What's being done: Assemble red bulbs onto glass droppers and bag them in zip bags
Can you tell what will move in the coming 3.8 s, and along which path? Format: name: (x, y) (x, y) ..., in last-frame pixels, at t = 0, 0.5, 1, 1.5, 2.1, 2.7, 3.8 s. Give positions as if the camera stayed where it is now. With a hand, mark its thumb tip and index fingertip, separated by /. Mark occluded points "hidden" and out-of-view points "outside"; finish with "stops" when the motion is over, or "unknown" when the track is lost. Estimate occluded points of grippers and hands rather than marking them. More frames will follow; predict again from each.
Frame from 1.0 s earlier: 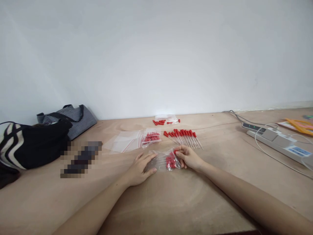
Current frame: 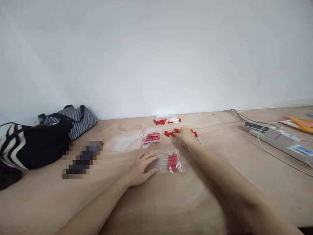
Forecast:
clear zip bag of droppers: (166, 162) (167, 162) (164, 161) (167, 159) (165, 155) (165, 155) (164, 152)
glass dropper with red bulb: hidden (183, 132) (190, 145) stops
right hand: (175, 134)/(179, 135) (181, 131)/(183, 136) (189, 142)/(191, 143) (182, 160)/(176, 159) (179, 160)/(175, 162) (175, 159)/(175, 158) (179, 162)/(176, 159)

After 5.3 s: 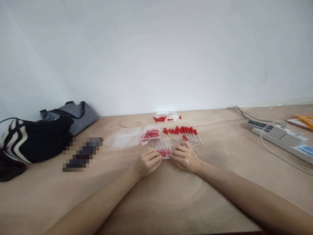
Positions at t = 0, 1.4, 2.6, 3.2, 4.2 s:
clear zip bag of droppers: (163, 149) (162, 151) (135, 140) (148, 133) (148, 133)
clear zip bag: hidden hidden hidden (114, 135) (125, 126)
left hand: (162, 159)/(163, 160) (157, 159)/(158, 161) (134, 141)/(132, 136) (136, 129)/(134, 127) (124, 131)/(126, 130)
right hand: (171, 156)/(170, 158) (178, 154)/(173, 155) (170, 178)/(163, 169) (170, 178)/(164, 169) (177, 154)/(175, 154)

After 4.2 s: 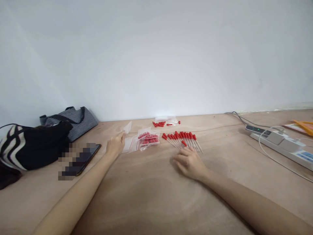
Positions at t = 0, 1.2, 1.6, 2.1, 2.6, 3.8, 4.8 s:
clear zip bag: (124, 131) (156, 171) (156, 172) (159, 170) (162, 167) (169, 172) (169, 171)
glass dropper with red bulb: (187, 148) (184, 156) (186, 155) (183, 154) (173, 168) (169, 175) (169, 175)
glass dropper with red bulb: hidden hidden hidden hidden hidden (199, 142) (190, 153)
left hand: (124, 136)/(125, 135) (173, 187)/(166, 158) (173, 187)/(166, 157) unknown
right hand: (176, 161)/(175, 161) (184, 150)/(188, 140) (186, 149)/(190, 142) (184, 149)/(188, 145) (180, 164)/(180, 158) (193, 139)/(194, 138) (192, 150)/(196, 145)

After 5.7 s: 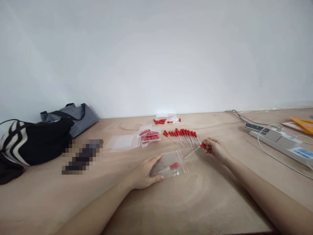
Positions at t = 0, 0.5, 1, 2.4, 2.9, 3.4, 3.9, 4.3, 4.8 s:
glass dropper with red bulb: (195, 151) (179, 157) (167, 165) (167, 164) hidden hidden hidden hidden hidden
glass dropper with red bulb: hidden hidden hidden (189, 148) (169, 160) hidden hidden hidden hidden
glass dropper with red bulb: hidden hidden hidden hidden hidden hidden (193, 138) (191, 147) (175, 158)
right hand: (204, 143)/(205, 143) (186, 152)/(188, 150) (175, 160)/(174, 163) (190, 146)/(194, 142) (176, 157)/(173, 159) (191, 135)/(194, 133) (188, 134)/(190, 133) (193, 141)/(196, 137) (180, 158)/(182, 156)

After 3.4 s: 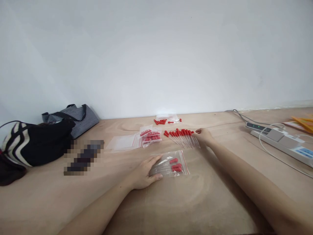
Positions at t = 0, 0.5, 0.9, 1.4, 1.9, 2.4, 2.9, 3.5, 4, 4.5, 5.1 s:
glass dropper with red bulb: hidden (194, 138) (192, 147) (176, 158) (167, 162) hidden hidden hidden hidden hidden hidden
glass dropper with red bulb: hidden hidden hidden hidden hidden (183, 136) (189, 139) (191, 159) (180, 164) (178, 167) (165, 170)
right hand: (192, 135)/(195, 133) (189, 134)/(191, 133) (194, 141)/(197, 137) (181, 158)/(183, 156) (177, 161)/(179, 164) (177, 133)/(179, 132) (190, 133)/(191, 125) (192, 155)/(197, 151) (187, 160)/(189, 160) (185, 169)/(180, 167) (173, 174)/(178, 173)

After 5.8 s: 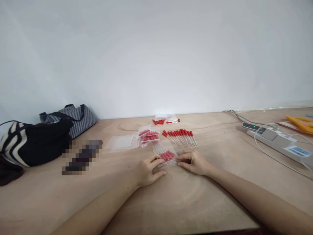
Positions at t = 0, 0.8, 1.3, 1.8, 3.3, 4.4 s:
clear zip bag: (164, 154) (165, 152) (165, 152) (164, 152) (163, 153) (146, 160)
left hand: (164, 172)/(165, 163) (162, 165)/(163, 165) (164, 162)/(165, 163) (165, 162)/(167, 164) (157, 163)/(162, 163) (141, 156)/(140, 152)
right hand: (179, 164)/(176, 162) (178, 160)/(178, 163) (173, 160)/(174, 162) (172, 161)/(171, 162) (176, 161)/(177, 164) (174, 174)/(172, 170)

